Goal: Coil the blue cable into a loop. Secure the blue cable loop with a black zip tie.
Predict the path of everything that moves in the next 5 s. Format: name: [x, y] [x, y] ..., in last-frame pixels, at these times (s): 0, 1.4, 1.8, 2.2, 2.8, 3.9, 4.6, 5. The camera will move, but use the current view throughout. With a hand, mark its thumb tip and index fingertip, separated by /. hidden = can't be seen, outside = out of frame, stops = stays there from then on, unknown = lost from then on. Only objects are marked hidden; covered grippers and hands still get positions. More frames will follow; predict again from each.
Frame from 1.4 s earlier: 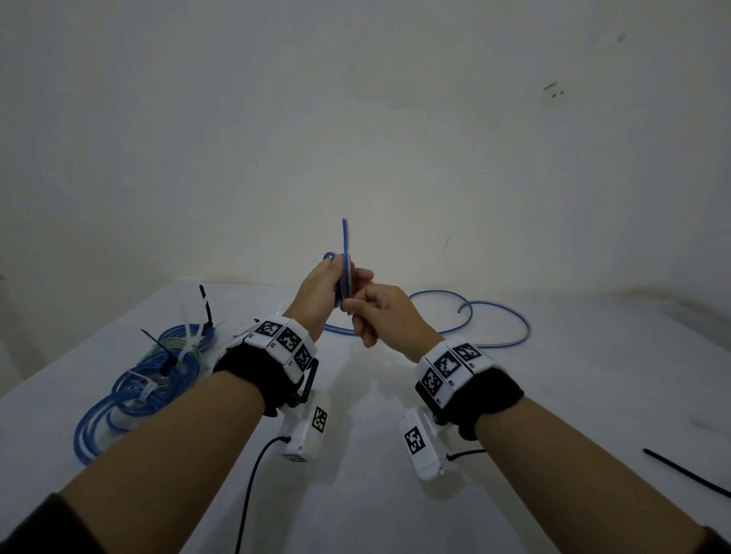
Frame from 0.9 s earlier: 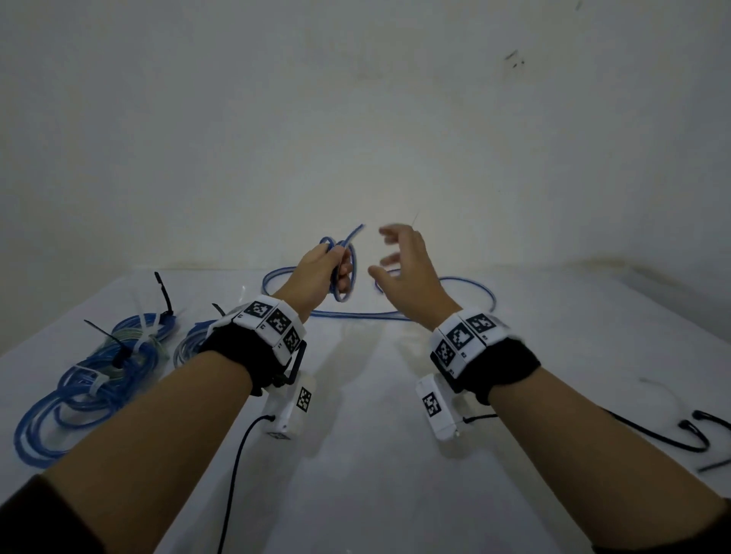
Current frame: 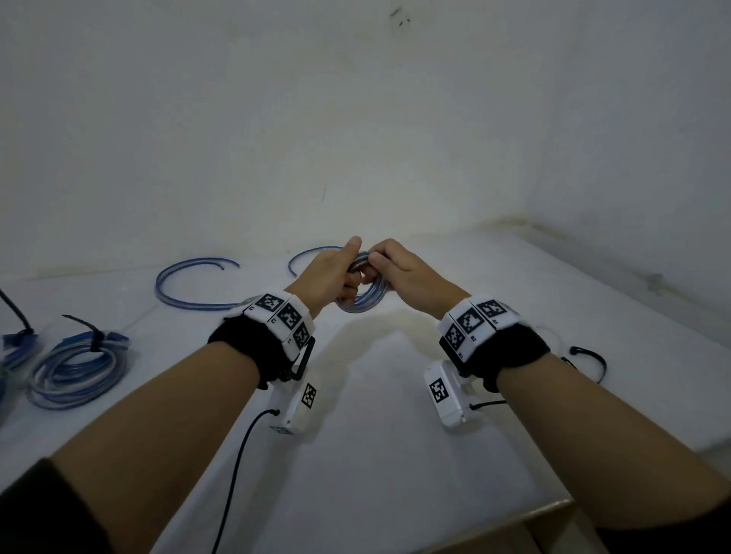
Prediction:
blue cable with pale sheen: [363, 283] [471, 306] [421, 285] [321, 257] [258, 258] [258, 272] stops
black zip tie: hidden [544, 374] [503, 293] [335, 237] [233, 232] [231, 242] [228, 245] [228, 246]
left hand: [360, 234]/[369, 274] [466, 270]/[475, 294] [410, 253]/[418, 274] [301, 235]/[308, 251] [240, 232]/[248, 252] [251, 237]/[251, 242] [246, 236]/[247, 237] [246, 237]/[246, 239]
right hand: [372, 255]/[366, 262] [533, 381]/[537, 372] [481, 285]/[486, 290] [353, 237]/[354, 238] [275, 239]/[269, 235] [274, 245]/[274, 245] [275, 253]/[279, 255] [274, 256]/[278, 256]

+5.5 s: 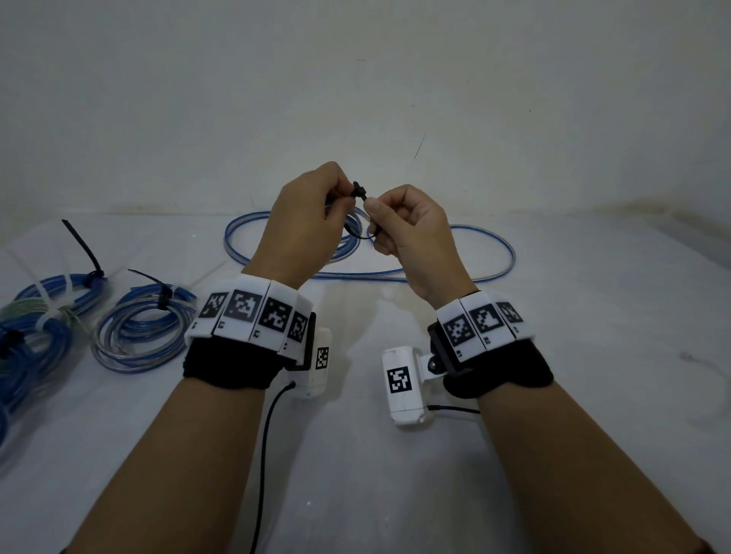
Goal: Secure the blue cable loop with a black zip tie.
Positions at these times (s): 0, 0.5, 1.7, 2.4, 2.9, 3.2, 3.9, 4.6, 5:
blue cable with pale sheen: [346, 238] [351, 259] [385, 283] [392, 285] [356, 241] [288, 241] [135, 324] [57, 406] [99, 417]
black zip tie: [362, 208] [379, 226] [413, 216] [419, 217] [352, 180] [272, 166] [181, 226] [120, 310] [121, 300]
left hand: [347, 193]/[350, 196] [365, 213]/[369, 217] [394, 226]/[393, 238] [403, 230]/[403, 242] [346, 188]/[352, 198] [282, 189]/[306, 195] [135, 255]/[150, 259] [46, 319]/[85, 317] [105, 194]/[135, 199]
right hand: [371, 203]/[378, 213] [378, 207]/[377, 208] [404, 214]/[412, 224] [409, 215]/[414, 225] [377, 187]/[376, 206] [292, 187]/[277, 200] [185, 266]/[169, 269] [108, 356]/[109, 358] [217, 300]/[232, 305]

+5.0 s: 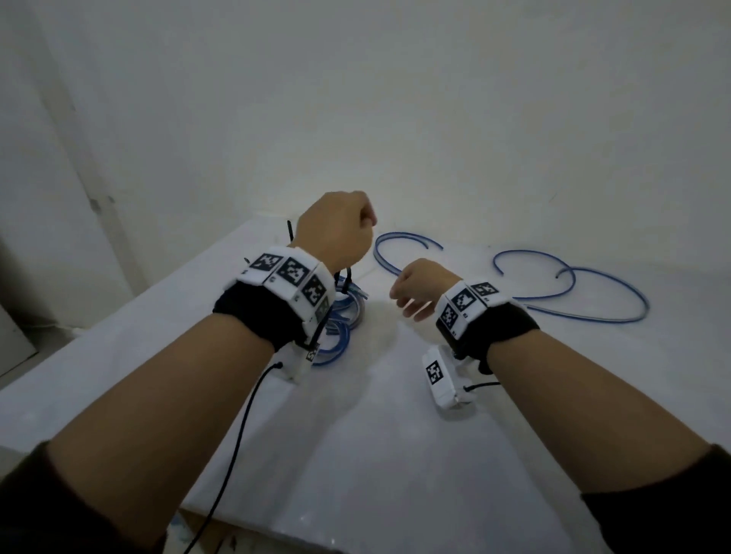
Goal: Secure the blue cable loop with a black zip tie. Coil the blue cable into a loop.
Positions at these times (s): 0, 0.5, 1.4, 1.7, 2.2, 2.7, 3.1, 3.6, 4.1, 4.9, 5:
blue cable: [548, 311] [456, 285] [496, 220] [524, 178] [517, 187] [517, 166] [504, 161] [490, 163] [478, 178] [448, 244] [442, 227]
long curled blue cable: [537, 298] [461, 283] [565, 294] [571, 378] stops
left hand: [362, 209]/[373, 214] [425, 262]/[424, 270] [449, 234]/[448, 229] [435, 227]/[427, 233] [472, 188]/[465, 199] [431, 226]/[430, 233] [419, 174]/[427, 177] [402, 173]/[418, 179] [398, 181]/[413, 182] [427, 183]/[442, 188] [432, 200]/[441, 208]
right hand: [394, 293]/[399, 299] [477, 294]/[471, 290] [526, 225]/[522, 226] [590, 188]/[580, 185] [519, 201]/[516, 173] [559, 178]/[538, 187] [535, 198]/[533, 212] [504, 224]/[514, 229] [488, 244]/[495, 246] [444, 253]/[444, 256] [444, 245]/[436, 247]

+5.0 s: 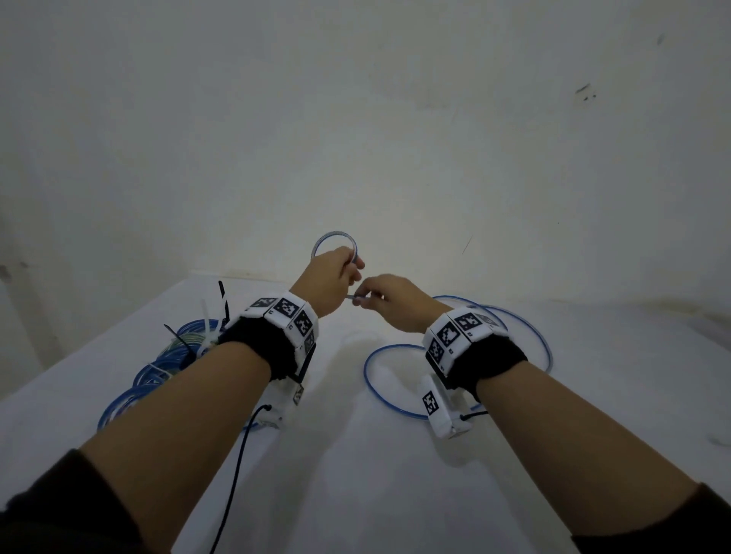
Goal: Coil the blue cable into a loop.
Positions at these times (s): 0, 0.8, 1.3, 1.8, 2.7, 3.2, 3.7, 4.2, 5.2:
blue cable: [352, 286] [371, 271] [369, 274] [373, 262] [392, 232] [371, 238] [377, 224] [381, 225] [379, 204]
left hand: [348, 260]/[358, 266] [351, 253]/[349, 278] [326, 244]/[323, 253] [317, 240]/[317, 248] [316, 224]/[318, 230] [298, 227]/[307, 248] [313, 217]/[319, 242] [316, 214]/[322, 234] [319, 200]/[327, 217]
right hand: [362, 299]/[356, 300] [383, 258]/[387, 273] [383, 285]/[392, 285] [421, 281]/[428, 281] [470, 250]/[475, 259] [438, 272]/[442, 276] [448, 252]/[452, 255] [445, 267]/[448, 268] [431, 260]/[438, 259]

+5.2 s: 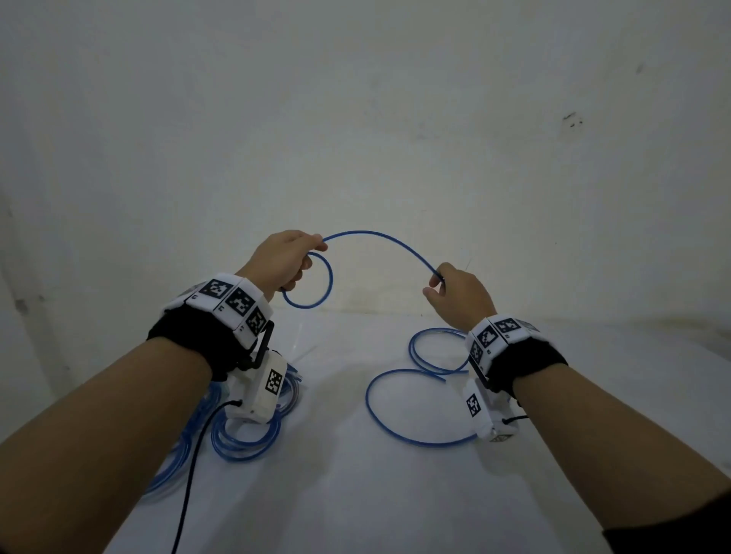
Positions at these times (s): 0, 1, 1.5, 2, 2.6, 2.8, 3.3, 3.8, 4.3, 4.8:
blue cable: [375, 233] [366, 286] [378, 276] [362, 279] [367, 304] [351, 293] [342, 249] [355, 312] [356, 298] [336, 293]
left hand: [316, 232]/[325, 248] [345, 269]/[357, 275] [362, 282]/[361, 293] [340, 260]/[343, 280] [351, 301]/[329, 341] [342, 278]/[349, 300] [307, 235]/[326, 225] [346, 277]/[366, 279] [346, 282]/[354, 296] [316, 259]/[334, 264]
right hand: [428, 285]/[435, 284] [366, 294]/[371, 281] [412, 269]/[410, 273] [406, 286]/[407, 298] [417, 263]/[418, 269] [411, 260]/[415, 270] [420, 294]/[414, 298] [361, 327]/[359, 329] [386, 288]/[391, 293] [399, 299]/[397, 306]

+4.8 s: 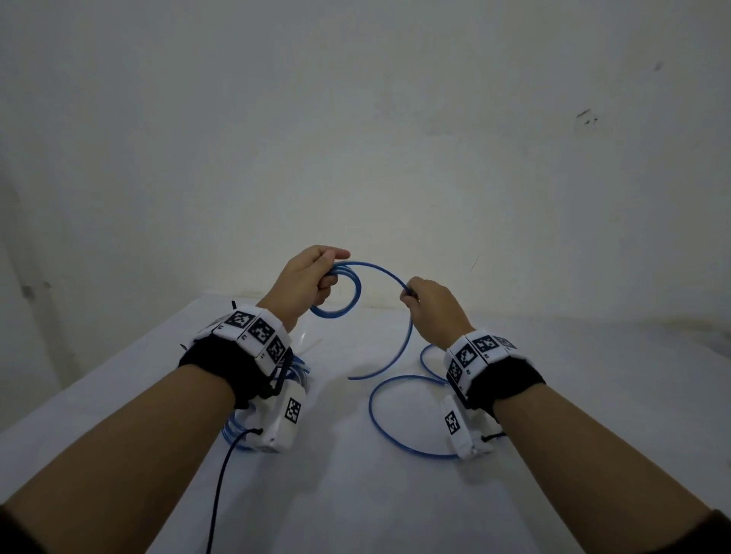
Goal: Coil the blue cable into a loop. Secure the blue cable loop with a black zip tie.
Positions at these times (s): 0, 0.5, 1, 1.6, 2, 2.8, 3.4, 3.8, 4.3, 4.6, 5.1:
blue cable: [347, 286] [333, 264] [342, 278] [362, 315] [378, 319] [565, 353] outside outside [696, 417] [601, 376] [437, 347]
black zip tie: hidden hidden hidden hidden hidden hidden hidden outside outside [714, 372] [461, 323]
left hand: [329, 251]/[347, 256] [301, 244]/[318, 236] [326, 244]/[354, 249] [353, 274]/[367, 268] [367, 270]/[374, 279] [556, 307]/[566, 329] outside outside [681, 363]/[693, 388] [587, 329]/[589, 349] [423, 308]/[432, 333]
right hand: [410, 293]/[407, 300] [402, 319]/[389, 315] [355, 317]/[345, 325] [377, 286]/[365, 256] [392, 291]/[380, 286] [580, 313]/[569, 330] outside outside outside [716, 378]/[727, 382] [458, 325]/[458, 319]

